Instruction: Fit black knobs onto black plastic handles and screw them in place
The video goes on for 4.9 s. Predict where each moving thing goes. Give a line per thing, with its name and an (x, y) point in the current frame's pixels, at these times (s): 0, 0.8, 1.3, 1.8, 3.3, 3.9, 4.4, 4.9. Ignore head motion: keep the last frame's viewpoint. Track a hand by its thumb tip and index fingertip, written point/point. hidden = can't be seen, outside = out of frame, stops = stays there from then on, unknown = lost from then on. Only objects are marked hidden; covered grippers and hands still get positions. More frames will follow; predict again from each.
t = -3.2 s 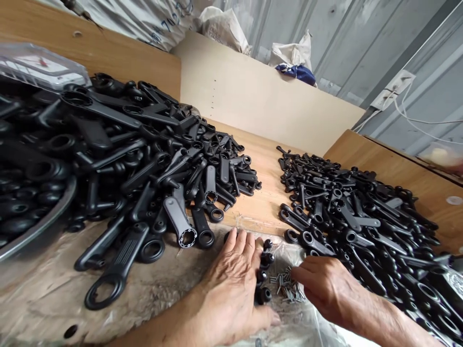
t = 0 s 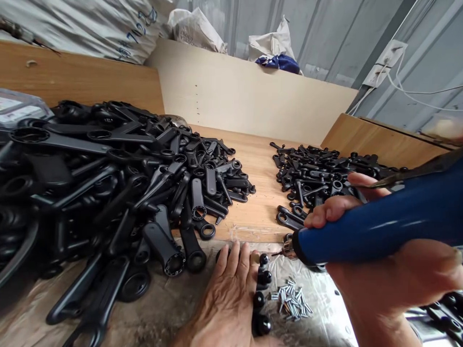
blue electric screwdriver: (383, 224) (387, 215) (374, 216) (381, 214) (382, 237) (380, 238) (372, 235) (397, 238)
left hand: (267, 334)/(258, 259) (262, 330)/(261, 264) (262, 327)/(257, 260) (273, 338)/(257, 259) outside/(256, 257) (271, 333)/(258, 257) (263, 319)/(257, 257) outside/(258, 257)
right hand: (434, 236)/(367, 181) (399, 240)/(340, 182) (337, 227)/(326, 190) (333, 244)/(326, 184) (430, 267)/(351, 188) (431, 265)/(352, 191) (373, 266)/(334, 194) (323, 277)/(325, 200)

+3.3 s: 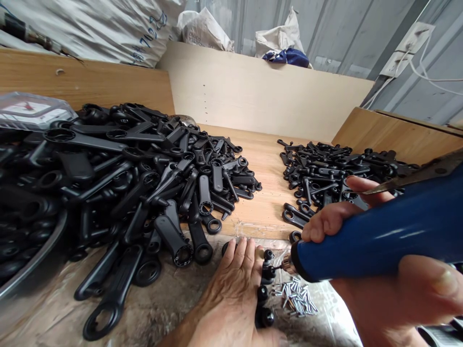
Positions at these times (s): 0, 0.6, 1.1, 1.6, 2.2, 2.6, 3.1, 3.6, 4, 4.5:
blue electric screwdriver: (387, 231) (386, 232) (379, 230) (403, 234) (435, 233) (435, 236) (418, 233) (460, 258) (459, 249) hidden
left hand: (277, 341)/(261, 252) (275, 327)/(263, 252) (267, 313)/(262, 252) (286, 344)/(262, 253) (285, 345)/(263, 250) (293, 344)/(264, 250) (295, 345)/(262, 252) (293, 341)/(262, 250) outside/(266, 252) outside/(266, 250)

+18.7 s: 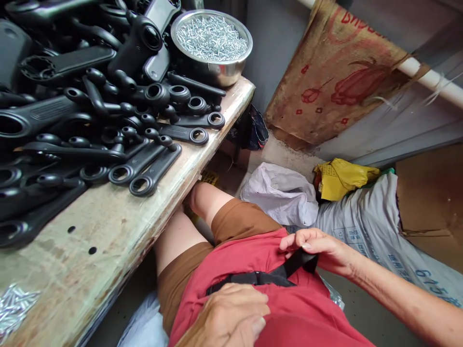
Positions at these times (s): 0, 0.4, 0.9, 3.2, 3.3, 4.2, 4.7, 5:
black plastic handle with knob: hidden hidden hidden hidden hidden (100, 301) (89, 311) (68, 328)
left hand: (257, 314)/(261, 297) (232, 279)/(246, 278) (276, 283)/(277, 280) unknown
right hand: (305, 250)/(306, 253) (300, 219)/(308, 230) (294, 205)/(296, 220) (230, 237)/(241, 243) (195, 198)/(195, 198) outside outside (34, 241)/outside

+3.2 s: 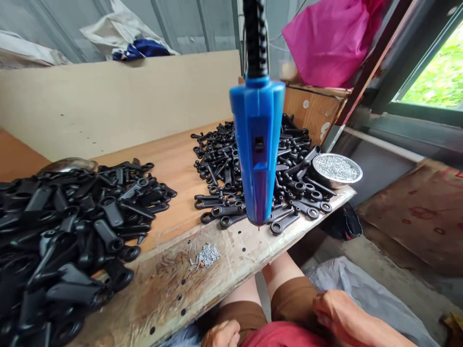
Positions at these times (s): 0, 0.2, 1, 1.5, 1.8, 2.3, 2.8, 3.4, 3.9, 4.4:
black plastic handle with knob: hidden hidden (216, 283) (203, 286) (199, 286) (192, 287) stops
black plastic handle with knob: (226, 210) (226, 210) (226, 210) (226, 210) (226, 210) (230, 207) (223, 205) (172, 258) (158, 268) (158, 268)
black plastic handle with knob: (210, 217) (210, 217) (210, 217) (210, 217) (210, 217) hidden hidden (214, 216) (165, 256) (176, 250)
right hand: (311, 308)/(320, 327) (302, 249)/(299, 249) (221, 283)/(227, 290) (229, 240)/(224, 241) (241, 228)/(234, 218) (245, 235)/(237, 228) (235, 242)/(226, 245) (225, 206)/(222, 209) (182, 236)/(184, 236) (218, 199)/(219, 201)

